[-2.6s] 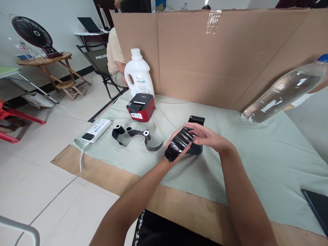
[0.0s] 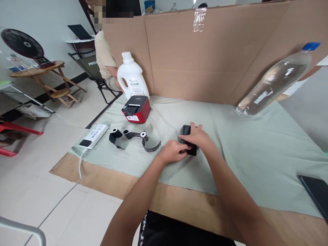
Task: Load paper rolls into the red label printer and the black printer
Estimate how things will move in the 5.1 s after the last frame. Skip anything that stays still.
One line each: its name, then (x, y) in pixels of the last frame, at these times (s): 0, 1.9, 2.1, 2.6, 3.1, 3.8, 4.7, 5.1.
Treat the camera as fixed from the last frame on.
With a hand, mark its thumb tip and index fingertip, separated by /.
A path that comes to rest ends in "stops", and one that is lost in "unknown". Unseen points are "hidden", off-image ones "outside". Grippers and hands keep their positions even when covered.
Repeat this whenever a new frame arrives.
black portable printer: (189, 139) (265, 137) stops
red label printer: (136, 109) (158, 108) (189, 119) (196, 134) stops
left hand: (184, 152)/(190, 150) (147, 107)/(148, 106) (178, 126)/(175, 119) (185, 140)/(183, 132) (185, 142)/(187, 137) (181, 142)/(186, 138) (180, 143)/(186, 136) (178, 142)/(185, 136)
right hand: (180, 136)/(190, 126) (156, 121)/(161, 109) (184, 137)/(191, 123) (194, 149)/(207, 129) (202, 150)/(211, 130) (207, 149)/(211, 133) (197, 132)/(193, 132) (194, 124)/(190, 119)

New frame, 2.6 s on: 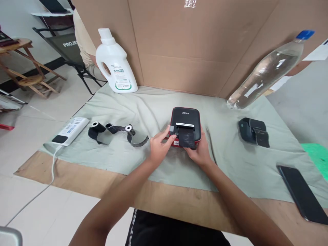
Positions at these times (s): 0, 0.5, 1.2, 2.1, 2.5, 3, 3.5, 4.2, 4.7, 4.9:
paper roll with matte black tail: hidden hidden hidden (184, 126) (184, 121) (136, 110) (136, 114) stops
paper roll with scratched black tail: (95, 128) (95, 128) (95, 128) (95, 128) (95, 128) (95, 128) (95, 128) (102, 117) (183, 126) (183, 125)
left hand: (173, 134)/(171, 126) (173, 137)/(175, 132) (169, 137)/(174, 132) (167, 137)/(173, 131) (165, 137)/(173, 130) (168, 137)/(171, 139) (171, 138)/(174, 128) (167, 138)/(172, 132) (172, 141)/(175, 129) (173, 141)/(180, 136)
right hand: (182, 143)/(196, 123) (190, 145)/(200, 124) (195, 144)/(200, 127) (186, 125)/(183, 125) (182, 117)/(179, 112) (132, 110)/(133, 108) (94, 119)/(100, 121) (110, 120)/(116, 113) (188, 122)/(186, 118) (188, 122)/(183, 118)

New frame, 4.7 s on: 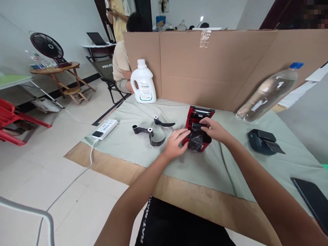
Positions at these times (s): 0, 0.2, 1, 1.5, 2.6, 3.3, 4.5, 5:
red label printer: (198, 131) (198, 131) (199, 133) (198, 132) (197, 133) (198, 134) (142, 108) (142, 108)
paper roll with matte black tail: (156, 120) (156, 120) (156, 120) (156, 120) (155, 116) (129, 145) stops
left hand: (187, 141)/(191, 132) (188, 143)/(194, 138) (191, 145)/(197, 144) (193, 144)/(191, 129) (154, 115)/(155, 115) (138, 138)/(132, 132) (134, 105)/(136, 103) (160, 119)/(162, 113)
right hand: (201, 128)/(199, 125) (200, 129)/(196, 125) (212, 118)/(210, 120) (207, 132)/(209, 122) (211, 133)/(209, 127) (213, 133)/(209, 129) (144, 116)/(149, 104) (269, 147)/(276, 144)

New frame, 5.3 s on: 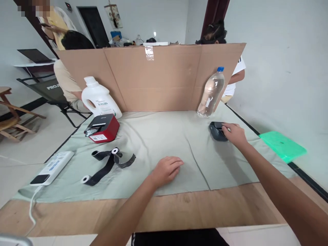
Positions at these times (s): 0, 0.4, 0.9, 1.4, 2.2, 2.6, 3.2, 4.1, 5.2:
black portable printer: (218, 131) (218, 132) (208, 130) (165, 139) (164, 144) (164, 143) (164, 142) stops
left hand: (179, 168)/(185, 164) (174, 166)/(180, 163) (170, 160)/(174, 157) (156, 153)/(156, 139) (150, 151)/(155, 140) (149, 153)/(156, 140) (150, 152)/(156, 140) (149, 150)/(155, 140) (157, 144)/(155, 138)
right hand: (224, 128)/(222, 127) (216, 131)/(216, 129) (200, 135)/(215, 123) (155, 144)/(168, 129) (165, 133)/(168, 126) (168, 132)/(172, 128) (168, 132)/(171, 128) (169, 133)/(172, 130) (166, 138)/(165, 137)

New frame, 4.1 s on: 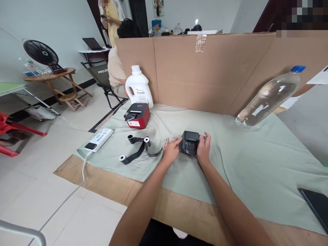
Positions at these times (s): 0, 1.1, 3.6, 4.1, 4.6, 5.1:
paper roll with streaked black tail: hidden (192, 137) (116, 142) stops
paper roll with matte black tail: (123, 159) (123, 159) (123, 159) (124, 155) (185, 135) (191, 138)
left hand: (177, 147)/(183, 138) (186, 143)/(184, 136) (188, 142)/(186, 137) (187, 142)/(185, 137) (184, 143)/(183, 133) (185, 149)/(191, 147)
right hand: (202, 135)/(204, 132) (194, 139)/(193, 137) (118, 142)/(112, 141) (121, 160)/(121, 156) (188, 134)/(184, 131) (196, 137)/(192, 134)

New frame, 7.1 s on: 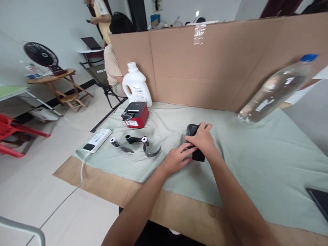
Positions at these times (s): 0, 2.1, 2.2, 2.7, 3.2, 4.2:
black portable printer: (194, 139) (261, 147) stops
red label printer: (136, 115) (156, 118) (165, 122) (188, 136) stops
left hand: (189, 157)/(197, 148) (145, 119)/(147, 115) (155, 123)/(156, 118) (178, 137)/(176, 129) (176, 140)/(175, 131) (177, 140)/(176, 132)
right hand: (187, 137)/(198, 125) (153, 132)/(164, 114) (163, 136)/(174, 117) (188, 149)/(199, 131) (186, 149)/(195, 133) (187, 150)/(199, 131)

